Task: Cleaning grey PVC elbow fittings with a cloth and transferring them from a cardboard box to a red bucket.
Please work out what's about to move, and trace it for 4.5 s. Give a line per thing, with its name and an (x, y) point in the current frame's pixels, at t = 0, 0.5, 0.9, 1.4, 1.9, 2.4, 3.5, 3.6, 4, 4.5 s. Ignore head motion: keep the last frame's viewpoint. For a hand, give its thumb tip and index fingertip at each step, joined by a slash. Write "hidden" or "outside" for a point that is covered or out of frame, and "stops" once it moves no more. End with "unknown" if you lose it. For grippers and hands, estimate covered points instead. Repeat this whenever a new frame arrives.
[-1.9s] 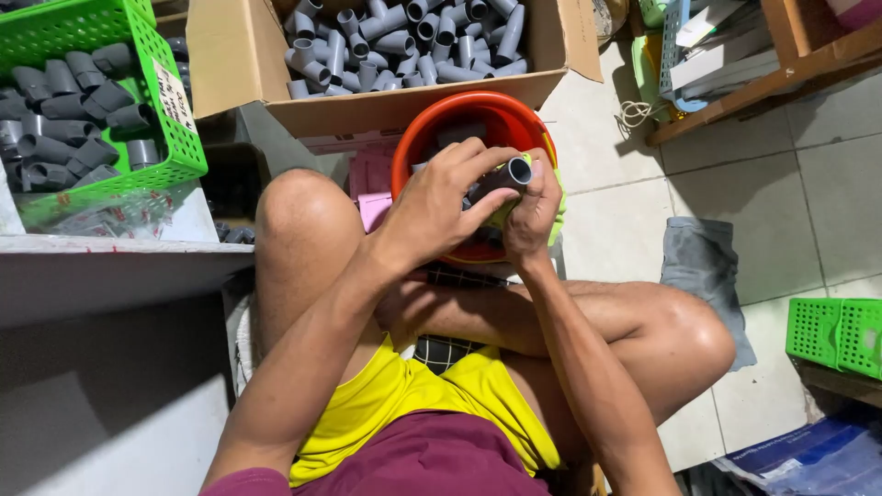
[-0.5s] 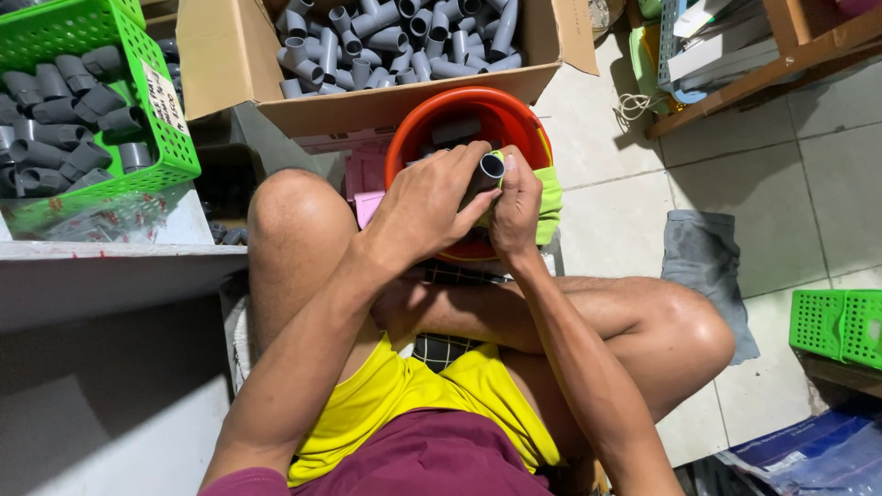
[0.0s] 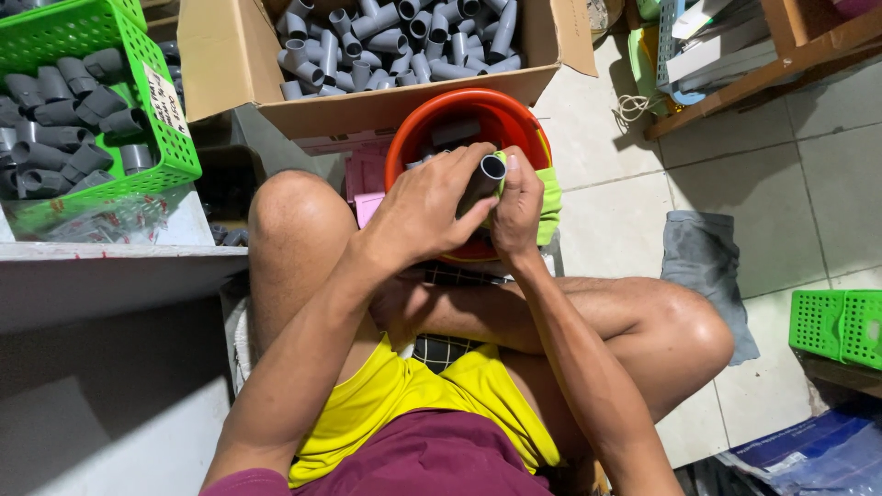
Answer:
grey PVC pipe fitting: (487, 175) (513, 177) (512, 174) (507, 170) (510, 164) (511, 157) (503, 169) (504, 168) (484, 177) (475, 184)
lime green cloth: (543, 204) (517, 191) (526, 168) (531, 167) (533, 157) (523, 187) (503, 193) (502, 193) (538, 201) (543, 202)
left hand: (488, 205)/(491, 152) (487, 195)/(522, 152) (517, 189)/(490, 165) (506, 211)/(514, 122) (517, 207)/(531, 188) (496, 195)/(517, 116) (471, 175)/(488, 135) (472, 177)/(492, 137) (460, 194)/(476, 150) (438, 201)/(471, 152)
right hand: (514, 158)/(481, 174) (544, 151)/(507, 167) (553, 154)/(511, 162) (546, 153)/(510, 165) (550, 147)/(523, 159) (555, 144)/(521, 160) (546, 151)/(505, 165) (548, 150)/(507, 166) (516, 157)/(489, 174) (503, 159)/(484, 177)

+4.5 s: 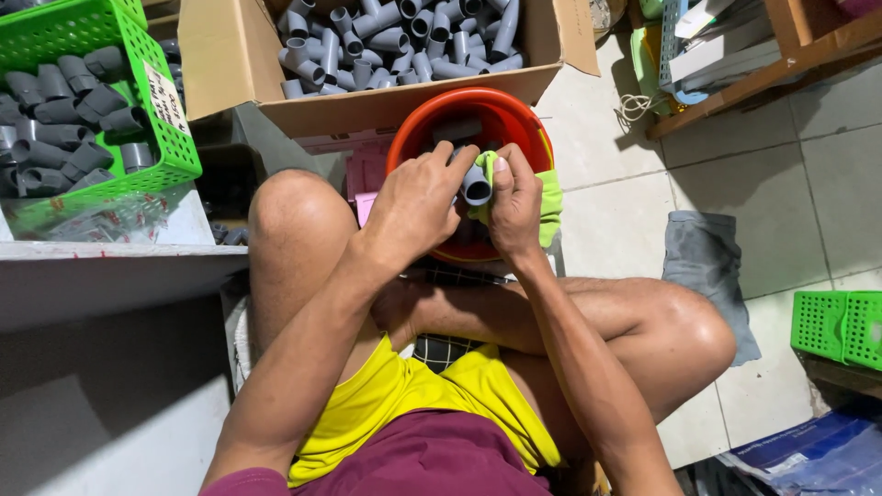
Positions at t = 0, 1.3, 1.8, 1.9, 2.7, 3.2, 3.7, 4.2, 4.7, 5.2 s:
grey PVC pipe fitting: (475, 185) (450, 203) (484, 177) (484, 168) (484, 168) (491, 180) (483, 186) (452, 210) (469, 200) (489, 182)
left hand: (438, 202)/(471, 153) (433, 222)/(451, 156) (469, 197)/(467, 157) (474, 196)/(460, 170) (490, 186)/(479, 132) (465, 189)/(522, 133) (454, 191)/(511, 137) (425, 211)/(459, 154) (442, 203)/(474, 144) (463, 188)/(491, 151)
right hand: (504, 159)/(485, 177) (466, 168)/(459, 183) (512, 150)/(487, 172) (515, 149)/(488, 171) (518, 153)/(492, 177) (529, 148)/(501, 171) (518, 155)/(486, 168) (466, 170)/(462, 197) (484, 153)/(478, 184) (515, 145)/(496, 170)

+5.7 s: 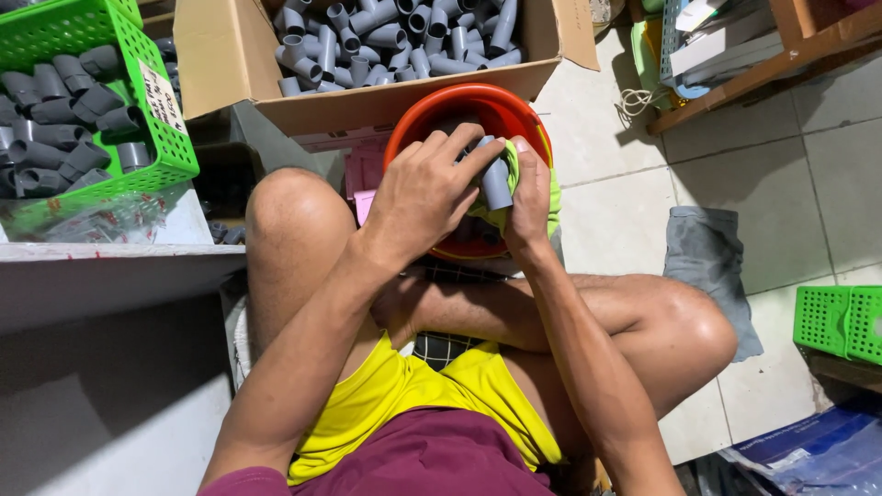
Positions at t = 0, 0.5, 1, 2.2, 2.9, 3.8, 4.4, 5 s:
grey PVC pipe fitting: (495, 178) (493, 176) (478, 184) (452, 210) (482, 173) (479, 175) (463, 202) (466, 199)
left hand: (470, 185)/(495, 144) (468, 187)/(493, 144) (453, 197)/(484, 142) (424, 213)/(453, 152) (458, 190)/(481, 133) (455, 191)/(477, 135) (434, 202)/(473, 151) (436, 204)/(472, 150)
right hand: (520, 141)/(501, 162) (520, 142)/(499, 162) (505, 149)/(484, 174) (466, 167)/(462, 194) (513, 145)/(489, 173) (510, 148)/(483, 175) (484, 160)/(472, 188) (488, 155)/(474, 183)

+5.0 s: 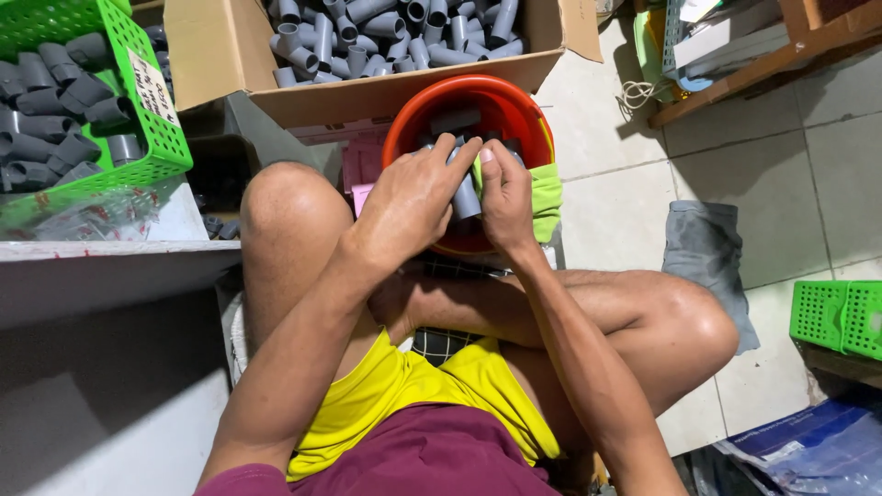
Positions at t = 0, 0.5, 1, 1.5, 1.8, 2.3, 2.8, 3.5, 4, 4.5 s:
grey PVC pipe fitting: (466, 193) (486, 163) (479, 160) (482, 158) (482, 158) (479, 164) (473, 167) (464, 177) (472, 160) (476, 165)
left hand: (436, 198)/(472, 142) (480, 187)/(463, 160) (488, 176)/(480, 117) (485, 168)/(492, 122) (483, 172)/(490, 122) (481, 183)/(486, 125) (474, 184)/(479, 127) (465, 185)/(471, 131) (470, 177)/(473, 131) (480, 185)/(485, 132)
right hand: (488, 148)/(474, 176) (519, 138)/(487, 165) (518, 143)/(486, 168) (515, 143)/(487, 170) (510, 146)/(485, 171) (503, 147)/(483, 172) (494, 151)/(477, 176) (480, 154)/(469, 182) (493, 149)/(476, 174) (504, 142)/(479, 169)

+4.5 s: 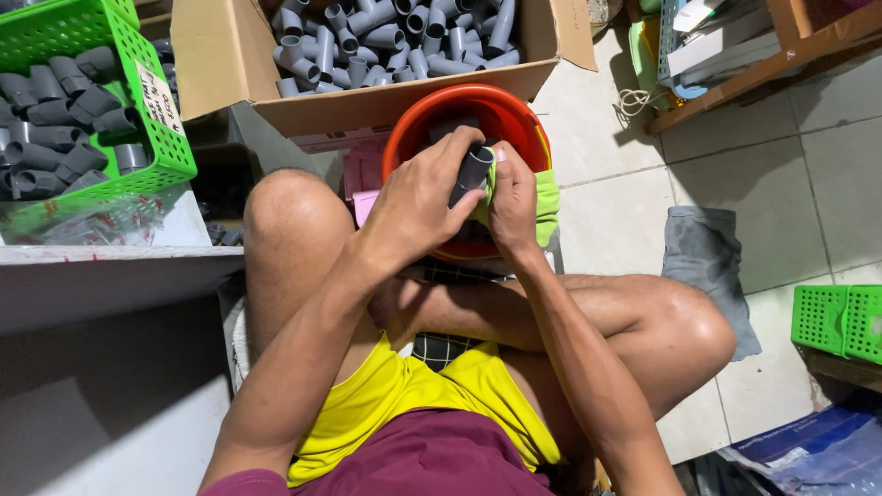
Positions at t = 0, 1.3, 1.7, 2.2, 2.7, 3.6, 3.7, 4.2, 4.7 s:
grey PVC pipe fitting: (473, 171) (471, 168) (468, 173) (469, 171) (467, 168) (455, 176) (451, 181) (429, 177) (448, 223)
left hand: (476, 191)/(481, 139) (480, 189)/(476, 136) (476, 190)/(479, 135) (474, 193)/(479, 136) (472, 183)/(470, 137) (458, 190)/(455, 154) (450, 195)/(451, 159) (437, 214)/(435, 166) (447, 208)/(448, 167)
right hand: (500, 148)/(476, 174) (503, 149)/(476, 173) (494, 152)/(472, 177) (497, 150)/(473, 175) (496, 151)/(473, 175) (474, 161)/(461, 186) (466, 165)/(459, 189) (446, 181)/(449, 196) (450, 182)/(454, 196)

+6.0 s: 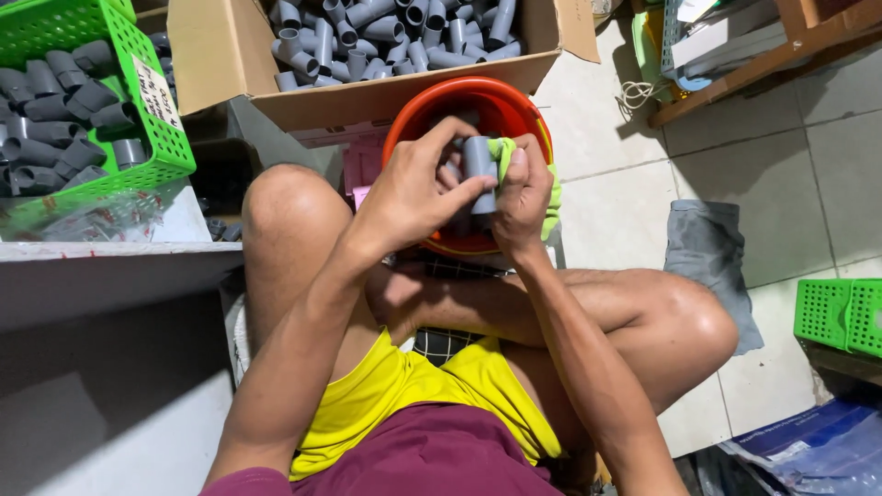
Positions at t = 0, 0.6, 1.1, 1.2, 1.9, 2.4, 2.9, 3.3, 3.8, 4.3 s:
grey PVC pipe fitting: (480, 174) (479, 173) (478, 164) (481, 162) (476, 172) (467, 175) (462, 177) (462, 178) (462, 178) (453, 185)
left hand: (482, 187)/(477, 144) (496, 171)/(489, 158) (481, 183)/(489, 134) (479, 182)/(491, 140) (487, 190)/(492, 156) (475, 191)/(477, 161) (464, 192)/(467, 157) (465, 193)/(466, 159) (463, 193)/(463, 157) (452, 195)/(450, 161)
right hand: (519, 149)/(493, 163) (521, 146)/(495, 161) (517, 148)/(488, 166) (517, 144)/(488, 163) (509, 145)/(486, 159) (497, 146)/(478, 165) (483, 146)/(467, 170) (480, 148)/(467, 172) (480, 149)/(466, 173) (466, 156)/(457, 177)

